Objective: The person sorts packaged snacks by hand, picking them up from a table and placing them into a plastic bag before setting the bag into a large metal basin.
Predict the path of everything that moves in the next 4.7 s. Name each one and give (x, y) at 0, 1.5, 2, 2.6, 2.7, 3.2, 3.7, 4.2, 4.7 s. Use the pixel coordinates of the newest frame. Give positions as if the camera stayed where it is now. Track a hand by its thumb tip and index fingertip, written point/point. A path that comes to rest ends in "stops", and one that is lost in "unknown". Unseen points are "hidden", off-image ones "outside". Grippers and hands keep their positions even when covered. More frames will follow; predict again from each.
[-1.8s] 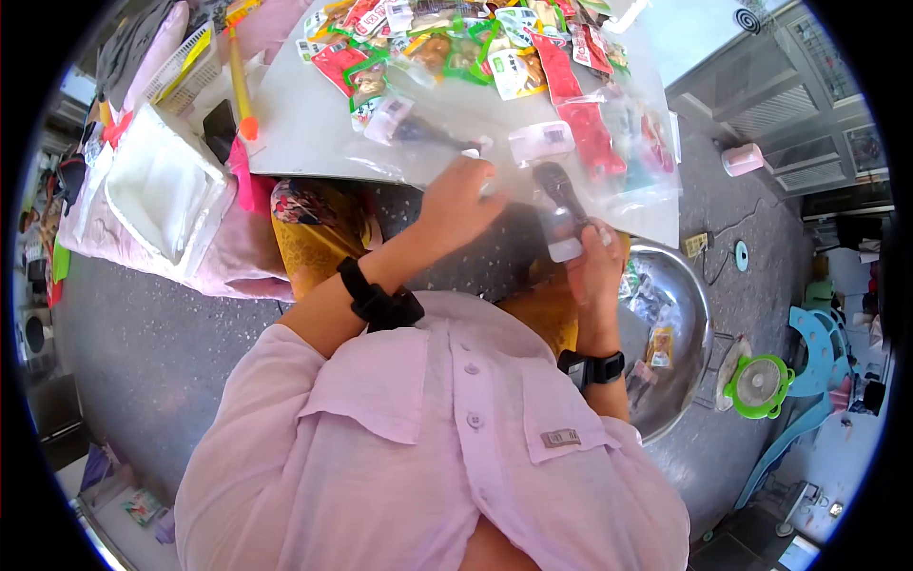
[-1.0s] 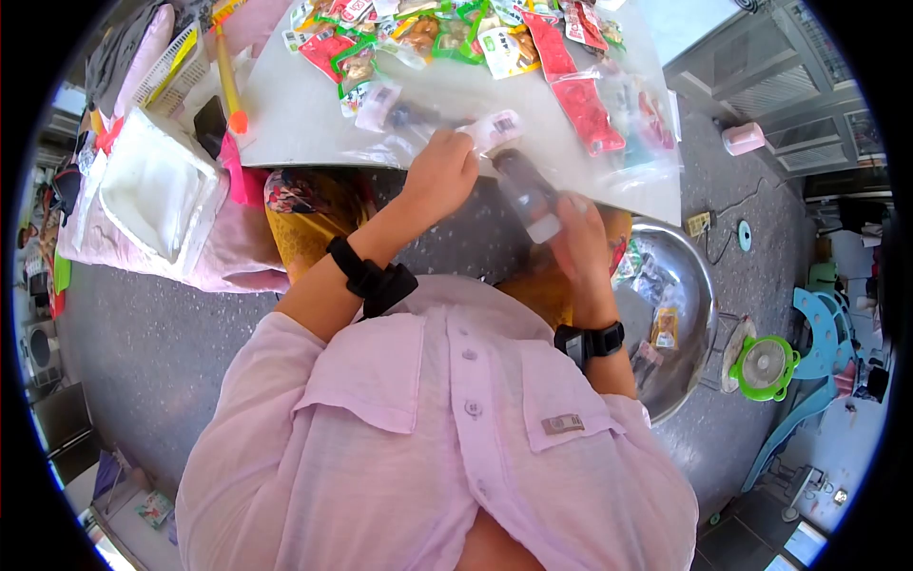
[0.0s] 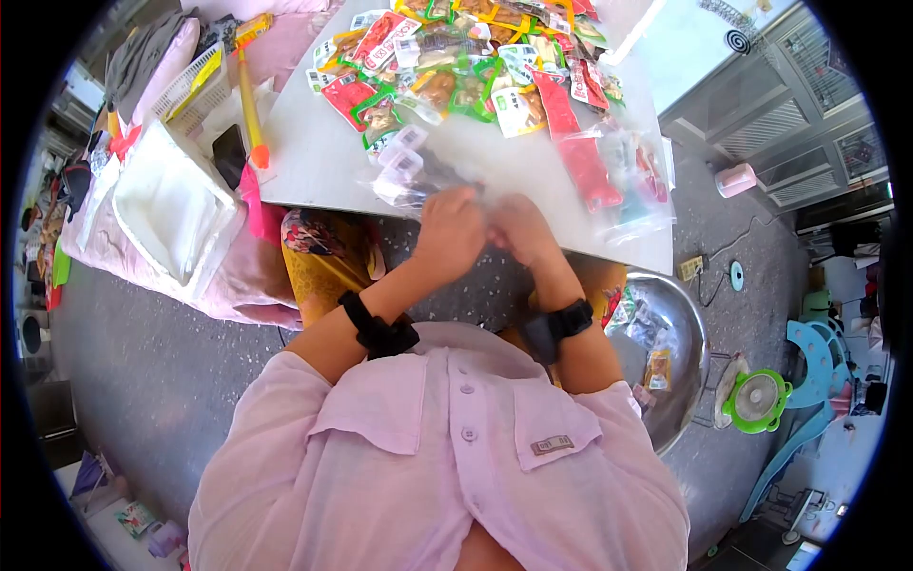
clear plastic bag with dark snacks: (428, 177) (455, 164) stops
dark snack in clear wrapper: (437, 49) (448, 41) (476, 176) (492, 311) (504, 290) (537, 302) (585, 246) (567, 242) (561, 247)
left hand: (477, 224)/(478, 217) (418, 41)/(419, 32) (481, 177)/(498, 164) (522, 263)/(536, 240) (516, 257)/(533, 215) (504, 310)/(514, 291) (486, 228)/(485, 186) (508, 246)/(503, 194) (494, 227)/(493, 202)
right hand: (490, 208)/(484, 209) (534, 195)/(534, 190) (574, 213)/(586, 193) (534, 277)/(528, 268) (559, 267)/(557, 266) (572, 300)/(567, 282) (616, 263)/(612, 259) (596, 259)/(594, 254) (596, 262)/(593, 257)

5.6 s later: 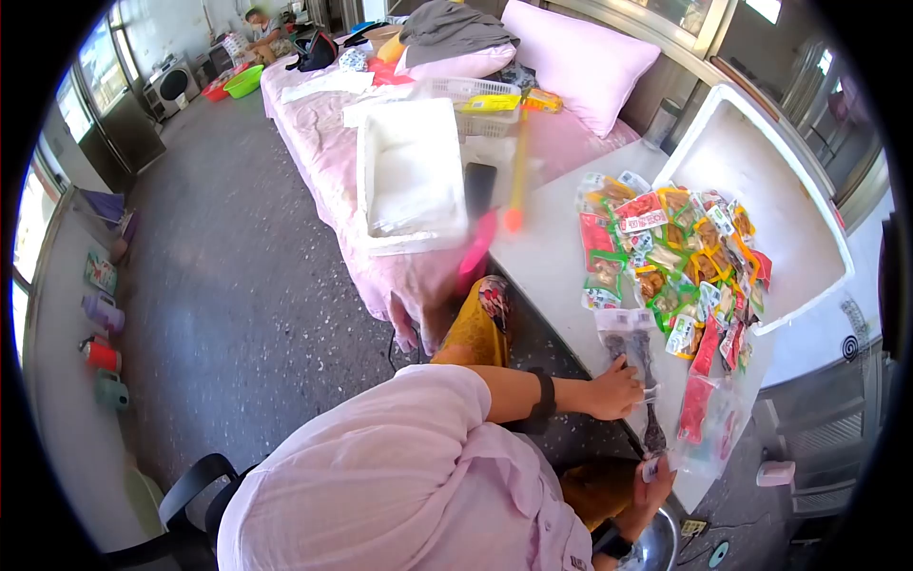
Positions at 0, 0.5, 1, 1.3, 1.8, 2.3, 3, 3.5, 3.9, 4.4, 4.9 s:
clear plastic bag with dark snacks: (628, 350) (626, 349) (632, 344) (635, 354) (646, 368) (644, 412) outside (631, 559) (631, 559) hidden hidden
dark snack in clear wrapper: (653, 435) (644, 416) (636, 420) hidden hidden hidden hidden hidden hidden hidden hidden
clear plastic bag with red snacks: (695, 408) (695, 408) (695, 408) (695, 408) (695, 408) (695, 408) (695, 408) (695, 408) (695, 408) (695, 407) (669, 426)
left hand: (628, 409)/(635, 399) (627, 409)/(633, 402) (625, 416)/(638, 405) (630, 418)/(639, 413) (645, 407)/(654, 403) (622, 462)/(628, 458) (607, 443)/(621, 439) (602, 436)/(617, 432) (609, 427)/(625, 422) (608, 421)/(621, 415) (666, 404)/(674, 392)
right hand: (665, 457)/(669, 451) (655, 428)/(659, 424) (646, 424)/(642, 425) (636, 409)/(633, 408) (657, 422)/(646, 422) (652, 443)/(649, 436) outside outside (687, 536)/(689, 535) (677, 446)/(688, 445) (649, 475)/(650, 474)

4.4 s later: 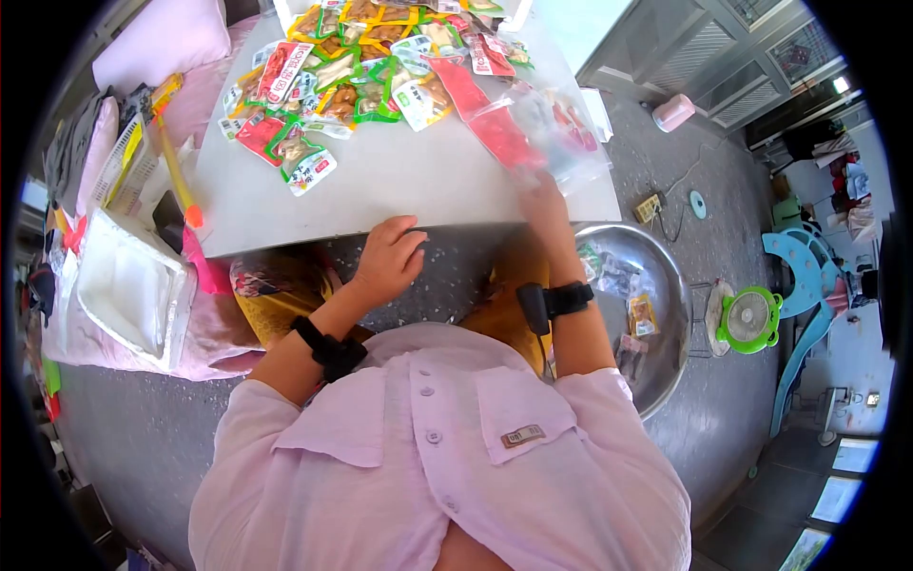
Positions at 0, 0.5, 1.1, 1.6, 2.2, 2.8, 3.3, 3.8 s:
clear plastic bag with red snacks: (506, 140) (496, 182) (437, 178) (394, 179) (394, 179) (383, 175) (381, 189) (386, 188)
red snack packet: (261, 134) (261, 134) (261, 134) (262, 131) (267, 93) (502, 191) (520, 180) (502, 188)
left hand: (417, 253)/(420, 236) (457, 175)/(455, 157) (392, 156)/(386, 158) (262, 140)/(259, 141) (260, 114)/(264, 105) (439, 163)/(442, 143) (450, 196)/(436, 176) (446, 182)/(441, 186)
right hand: (525, 190)/(537, 176) (528, 240)/(529, 238) (502, 201)/(502, 194) (471, 187)/(474, 176) (477, 182)/(483, 170) (541, 196)/(535, 191) (553, 193)/(545, 186) (533, 195)/(525, 190)

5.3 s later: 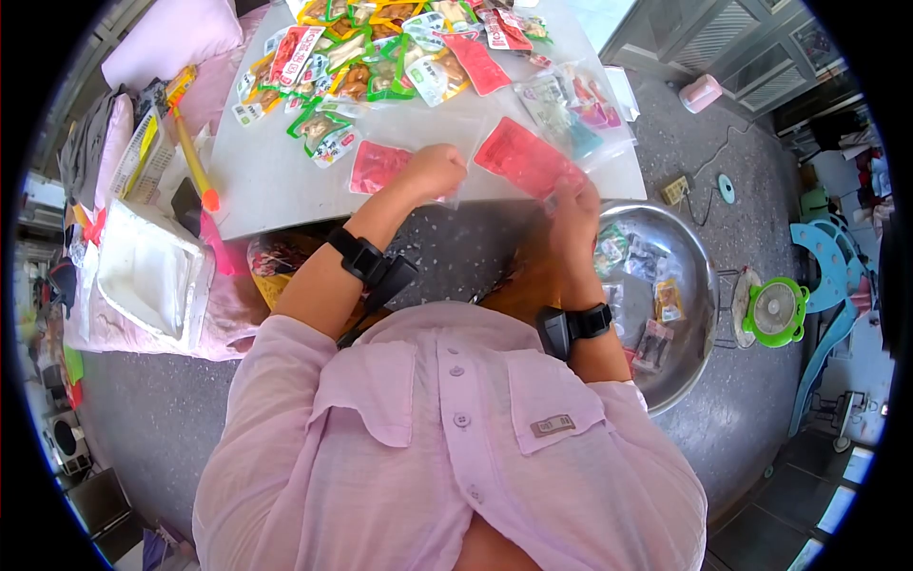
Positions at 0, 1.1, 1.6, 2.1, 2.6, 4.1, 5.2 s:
clear plastic bag with red snacks: (399, 167) (398, 166) (398, 167) (398, 168) (398, 169) (404, 150) (388, 142)
red snack packet: (528, 160) (525, 164) (523, 161) (520, 166) (491, 180) (416, 132) (397, 122)
red snack packet: (476, 63) (476, 63) (476, 63) (476, 63) (476, 63) (476, 63) (482, 43)
left hand: (464, 170)/(460, 176) (465, 171)/(461, 175) (467, 174)/(465, 177) (469, 173)/(464, 175) (469, 173)/(465, 175) (472, 171)/(466, 169) (449, 173)/(439, 145)
right hand: (563, 177)/(556, 166) (558, 184)/(556, 174) (559, 187)/(558, 172) (556, 190)/(558, 178) (520, 200)/(524, 187) (476, 154)/(473, 154) (508, 62)/(509, 64)

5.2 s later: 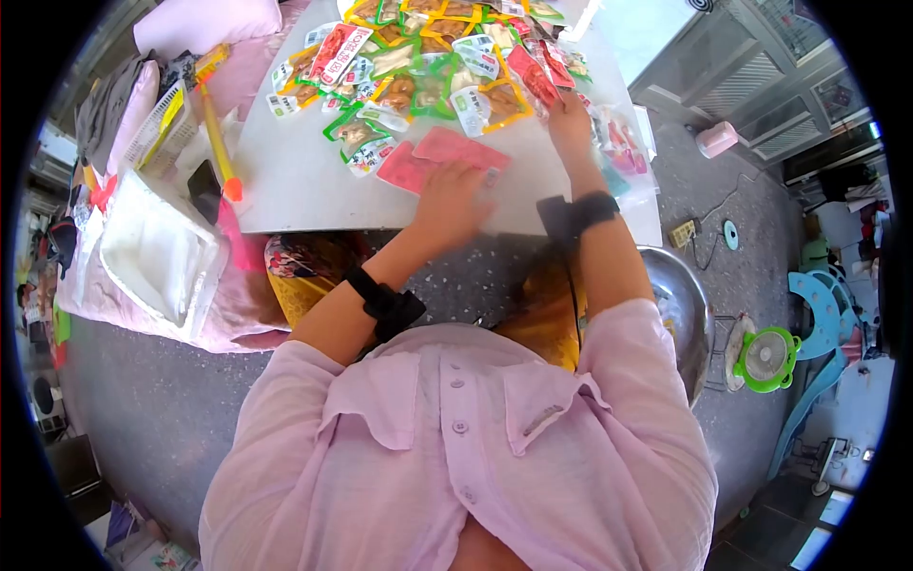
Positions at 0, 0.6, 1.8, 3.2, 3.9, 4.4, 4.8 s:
clear plastic bag with red snacks: (435, 164) (437, 169) (447, 173) (431, 191) (432, 182) (445, 231) (515, 306)
red snack packet: (462, 148) (462, 148) (472, 160) (431, 186) (421, 177) hidden hidden
red snack packet: (534, 77) (503, 190) (551, 224) (521, 220) (506, 220) hidden hidden
left hand: (489, 204)/(483, 174) (489, 169)/(509, 170) (505, 195)/(500, 193) (501, 248)/(502, 229) (480, 232)/(476, 220) (455, 171)/(458, 171) (507, 265)/(513, 253)
right hand: (556, 101)/(556, 102) (538, 227)/(540, 212) (570, 231)/(564, 214) (523, 205)/(517, 198) (510, 194)/(503, 183) (568, 197)/(586, 160) (554, 295)/(553, 283)

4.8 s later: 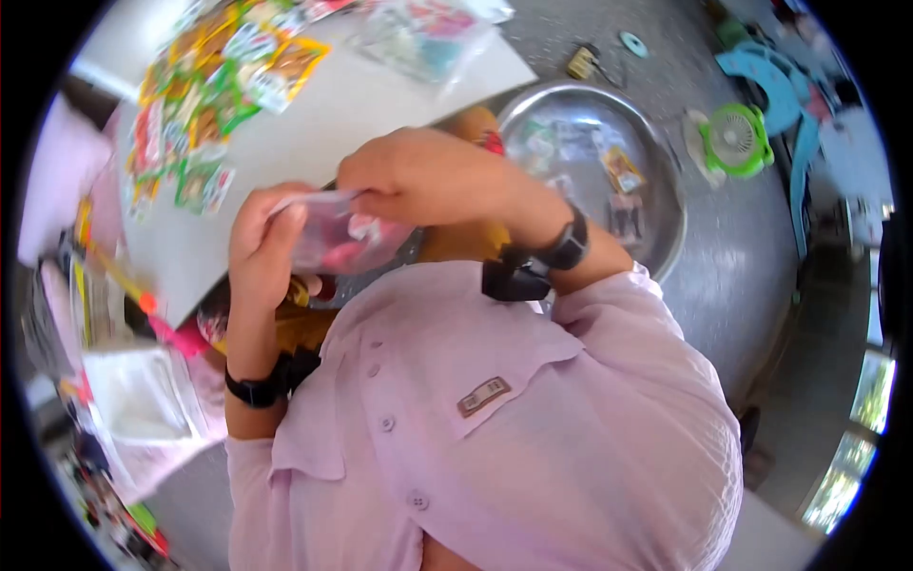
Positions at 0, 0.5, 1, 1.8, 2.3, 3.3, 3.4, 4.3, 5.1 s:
clear plastic bag with red snacks: (342, 234) (582, 154) (582, 198) (559, 195) hidden hidden hidden hidden hidden
empty clear plastic bag: hidden hidden hidden hidden hidden (134, 399) (130, 399) (181, 254) (228, 196)
left hand: (297, 205)/(304, 189) (318, 206)/(324, 201) (316, 245)/(316, 242) (293, 259)/(294, 255) (175, 314)/(171, 310) (155, 403)/(156, 403) (153, 402)/(152, 404) (207, 214)/(203, 218) (249, 187)/(247, 186)
right hand: (367, 197)/(362, 186) (609, 136)/(606, 134) (624, 192)/(624, 195) (556, 159)/(555, 151) (441, 134)/(441, 126) (368, 150)/(365, 143) (364, 154)/(361, 147) (239, 181)/(239, 175) (260, 139)/(267, 122)

